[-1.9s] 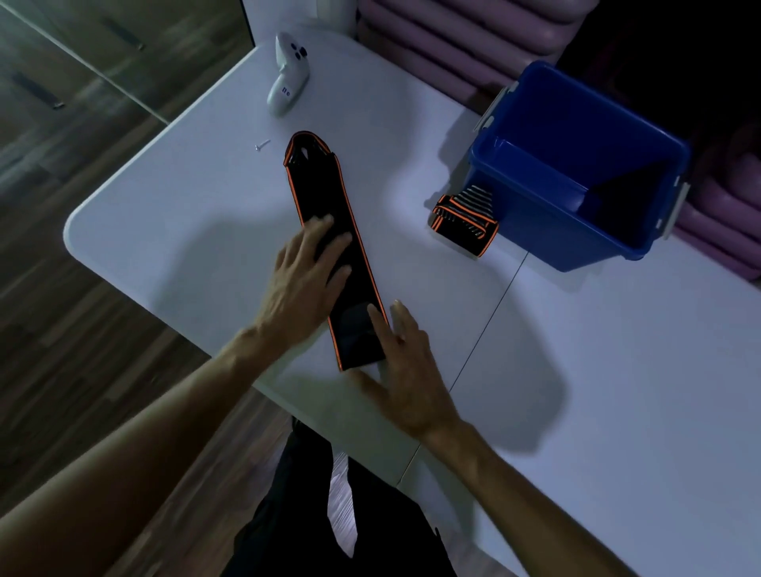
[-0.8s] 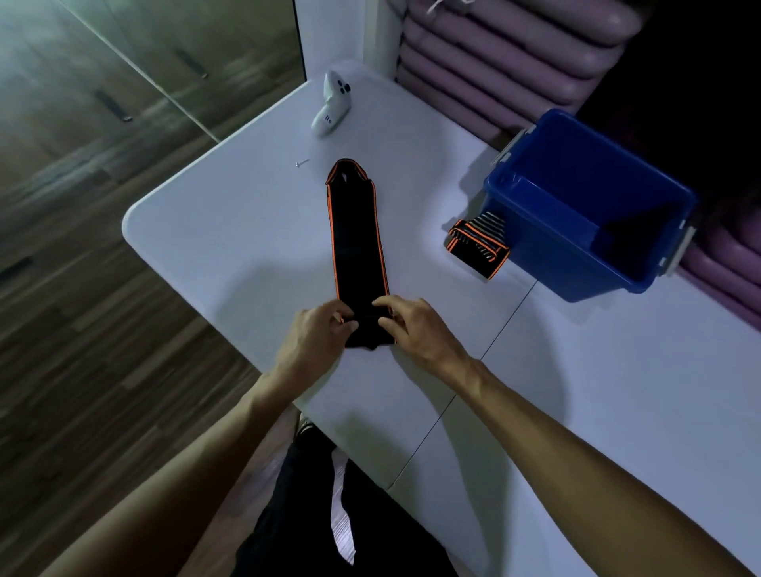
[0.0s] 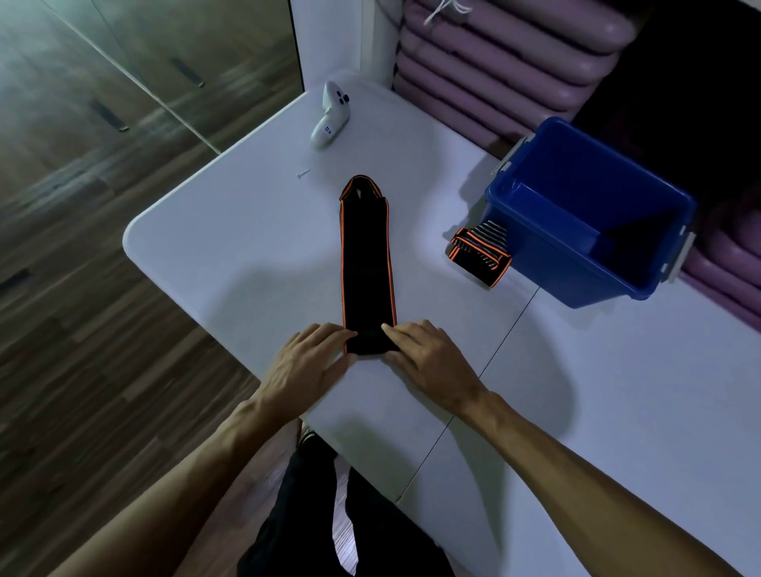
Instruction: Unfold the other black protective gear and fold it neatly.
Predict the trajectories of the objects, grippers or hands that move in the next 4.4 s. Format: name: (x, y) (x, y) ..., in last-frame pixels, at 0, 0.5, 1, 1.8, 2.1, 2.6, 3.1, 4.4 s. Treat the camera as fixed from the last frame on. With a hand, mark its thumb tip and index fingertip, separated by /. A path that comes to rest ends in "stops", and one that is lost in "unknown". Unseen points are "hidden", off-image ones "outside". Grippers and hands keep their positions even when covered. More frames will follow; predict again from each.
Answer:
black wrist wrap with orange trim: (366, 265) (366, 260) (368, 260) (369, 250) (369, 250) (370, 248) (365, 246) (359, 271)
left hand: (354, 352)/(353, 333) (349, 307)/(341, 315) (350, 324)/(350, 305) (352, 280)/(342, 290) (359, 258)/(369, 252) (377, 251)/(384, 235) (347, 311)/(351, 269) (350, 306)/(347, 268)
right hand: (389, 351)/(388, 325) (385, 308)/(387, 305) (381, 344)/(389, 304) (383, 294)/(382, 280) (383, 284)/(380, 270) (381, 277)/(377, 262) (377, 274)/(375, 267) (372, 305)/(380, 271)

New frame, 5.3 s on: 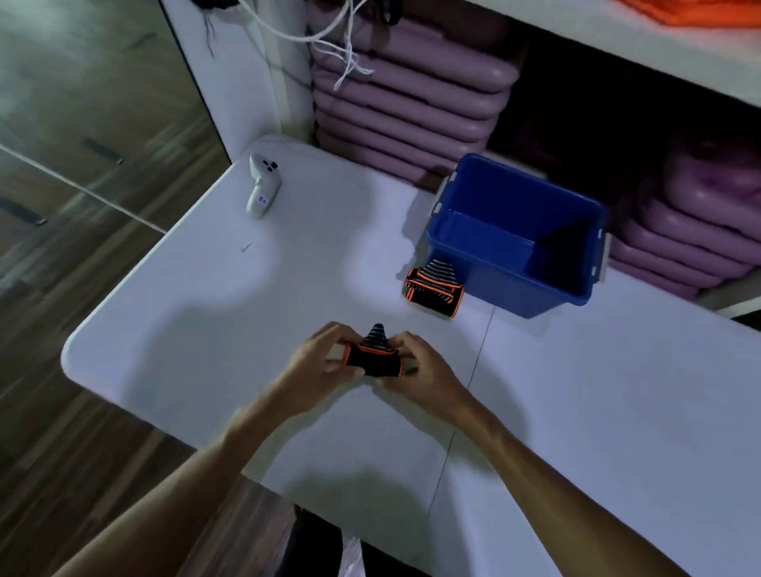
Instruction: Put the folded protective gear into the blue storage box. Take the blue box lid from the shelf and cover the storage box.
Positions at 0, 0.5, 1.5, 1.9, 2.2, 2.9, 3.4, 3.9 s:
black wrist wrap with orange trim: (373, 355) (514, 244) (469, 214) (476, 212) stops
black wrist wrap with orange trim: (434, 289) (434, 289) (434, 289) (434, 289) (434, 289) (439, 300) (518, 227) (511, 231)
left hand: (364, 370)/(361, 344) (495, 245)/(500, 217) (444, 203)/(458, 166) stops
right hand: (376, 378)/(381, 351) (507, 268)/(524, 246) (470, 234)/(492, 195) (478, 235)/(489, 217) (427, 323)/(460, 271) (450, 321)/(459, 293) (528, 245)/(539, 228) (537, 244)/(533, 217)

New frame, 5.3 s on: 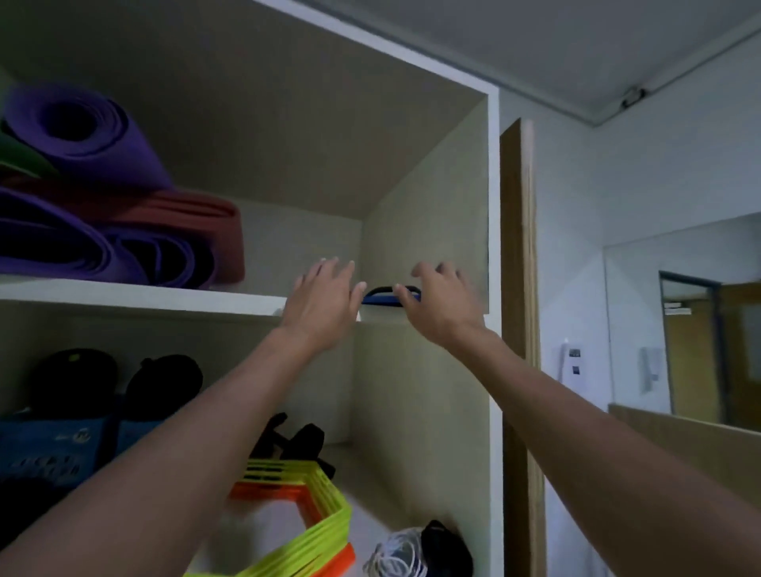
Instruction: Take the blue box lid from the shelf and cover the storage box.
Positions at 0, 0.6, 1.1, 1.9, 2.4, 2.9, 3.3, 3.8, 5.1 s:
blue box lid with handle: (383, 297) (381, 306) (370, 330) outside outside outside outside outside outside
left hand: (361, 283)/(349, 261) (382, 283)/(357, 250) (340, 296)/(352, 281) outside outside outside outside outside outside
right hand: (396, 283)/(414, 273) (433, 355)/(420, 331) (400, 318)/(415, 282) outside outside outside outside outside outside

